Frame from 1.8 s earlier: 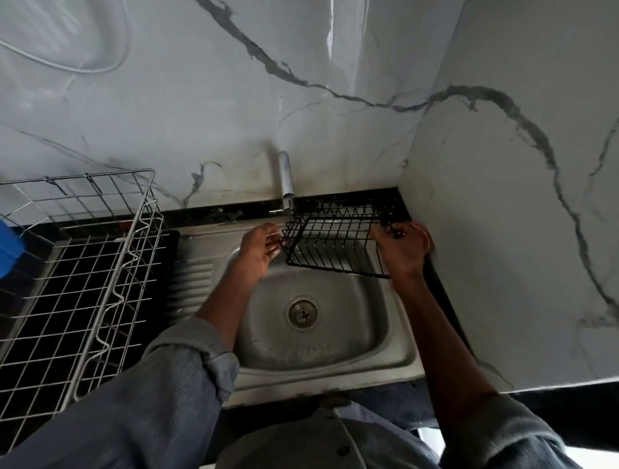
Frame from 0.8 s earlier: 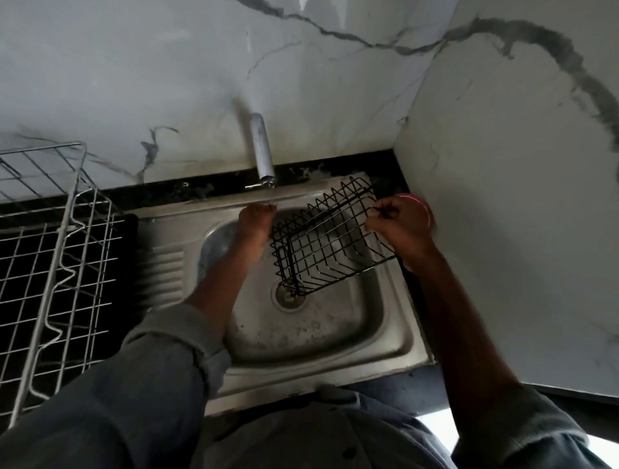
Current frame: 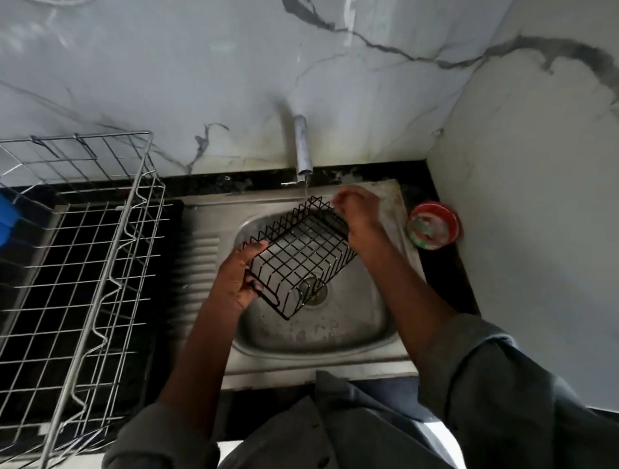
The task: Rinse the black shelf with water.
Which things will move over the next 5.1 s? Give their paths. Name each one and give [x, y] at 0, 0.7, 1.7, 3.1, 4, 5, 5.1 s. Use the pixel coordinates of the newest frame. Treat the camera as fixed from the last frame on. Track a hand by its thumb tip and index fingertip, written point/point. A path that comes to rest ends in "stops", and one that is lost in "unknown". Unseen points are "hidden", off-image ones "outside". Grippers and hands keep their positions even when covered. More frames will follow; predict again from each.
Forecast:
black wire shelf basket: [300, 256] [296, 262] [301, 257] [307, 255] [347, 237] [340, 240] [341, 240]
left hand: [268, 244]/[264, 246] [266, 260]/[263, 265] [256, 244]/[260, 250] [287, 261]/[272, 234] [328, 233]/[312, 197] [303, 216]/[314, 225] [306, 212]/[316, 224]
right hand: [341, 202]/[334, 194] [317, 206]/[318, 207] [325, 237]/[327, 226] [318, 219]/[322, 218] [373, 200]/[371, 214] [365, 228]/[365, 226] [364, 228]/[364, 228]

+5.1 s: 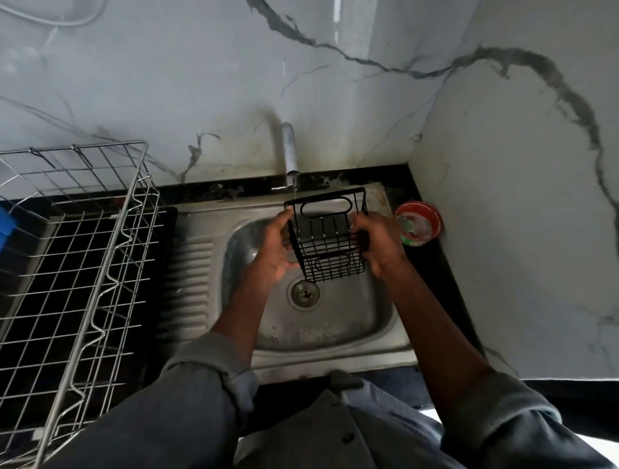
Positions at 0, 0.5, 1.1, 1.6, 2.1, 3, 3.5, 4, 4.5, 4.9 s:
black wire shelf basket: [329, 236] [308, 229] [310, 241] [315, 246] [310, 228] [351, 209] [327, 226] [284, 231] [273, 243] [280, 271]
left hand: [296, 211]/[305, 222] [277, 196]/[284, 208] [284, 219]/[294, 219] [305, 239]/[317, 238] [270, 221]/[280, 223] [299, 207]/[308, 203] [272, 220]/[275, 220] [253, 228]/[249, 221] [245, 258]/[238, 254] [250, 282]/[252, 288]
right hand: [350, 223]/[350, 223] [323, 195]/[322, 201] [296, 191]/[327, 190] [293, 217]/[326, 195] [295, 211]/[310, 179] [368, 206]/[369, 155] [370, 221]/[359, 178] [327, 216]/[320, 208] [282, 212]/[284, 220] [298, 234]/[290, 225]

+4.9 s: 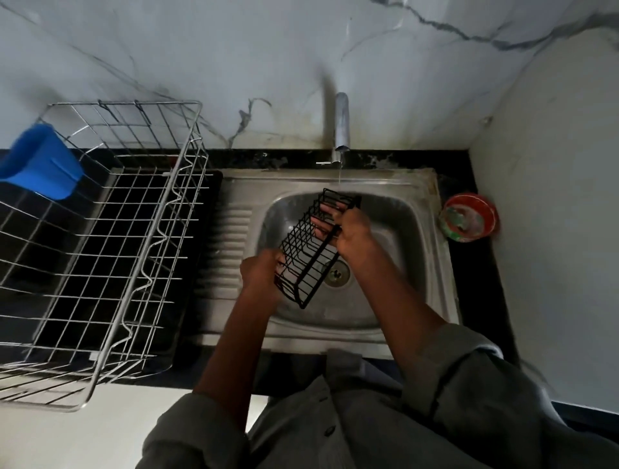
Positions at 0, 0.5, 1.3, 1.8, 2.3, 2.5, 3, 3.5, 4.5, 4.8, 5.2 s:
black wire shelf basket: [314, 248] [331, 241] [318, 229] [306, 220] [321, 225] [330, 222] [344, 213] [359, 202] [295, 214] [327, 208] [378, 204]
left hand: [284, 254]/[286, 260] [297, 216]/[296, 222] [333, 196]/[306, 192] [313, 207]/[285, 194] [299, 211]/[287, 204] [287, 210]/[289, 206] [307, 226]/[305, 212] [313, 195]/[320, 194] [246, 218]/[243, 213] [279, 209]/[280, 208] [334, 208]/[332, 204]
right hand: [338, 213]/[330, 203] [342, 220]/[334, 213] [344, 227]/[333, 212] [323, 165]/[319, 168] [353, 211]/[360, 208] [366, 236]/[369, 246] [392, 214]/[392, 193] [413, 200]/[417, 185] [343, 199]/[339, 194] [378, 194]/[375, 184] [434, 199]/[430, 190]

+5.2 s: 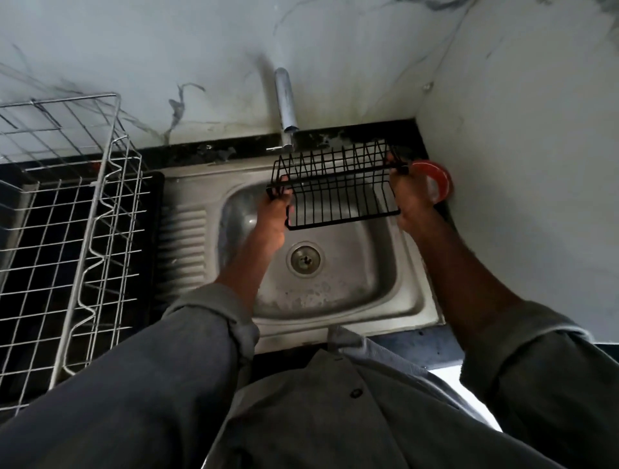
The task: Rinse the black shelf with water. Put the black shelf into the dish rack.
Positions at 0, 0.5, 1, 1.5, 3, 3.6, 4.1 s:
black wire shelf basket: [338, 184] [338, 174] [325, 199] [296, 205] [324, 229] [323, 234] [305, 206]
chrome tap lever: [275, 148] [275, 148] [275, 148] [275, 148] [274, 148] [283, 138] [283, 138]
left hand: [293, 194]/[291, 191] [288, 192]/[287, 185] [274, 183]/[289, 210] [258, 203]/[244, 204] [240, 126]/[268, 149] [249, 134]/[267, 149] [247, 199]/[253, 208]
right hand: [391, 171]/[385, 163] [389, 157]/[394, 144] [365, 191]/[365, 172] [343, 186]/[339, 189] [337, 218]/[359, 197] [349, 223]/[361, 215] [359, 198]/[372, 183]

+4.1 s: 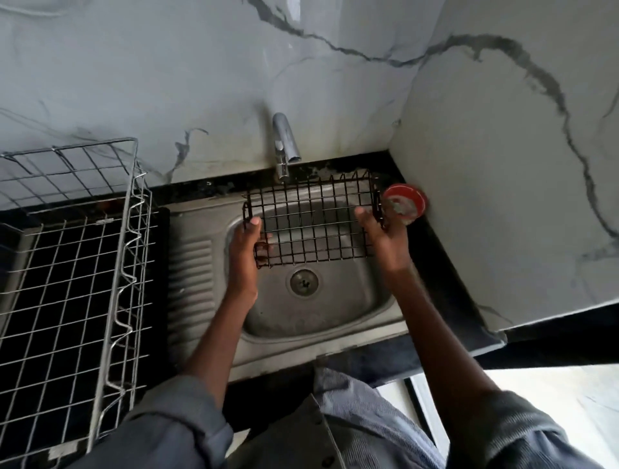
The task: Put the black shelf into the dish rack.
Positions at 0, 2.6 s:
black wire shelf basket: [311, 222] [59, 292]
left hand: [258, 221]/[263, 229] outside
right hand: [358, 210]/[367, 199] [56, 244]/[71, 241]

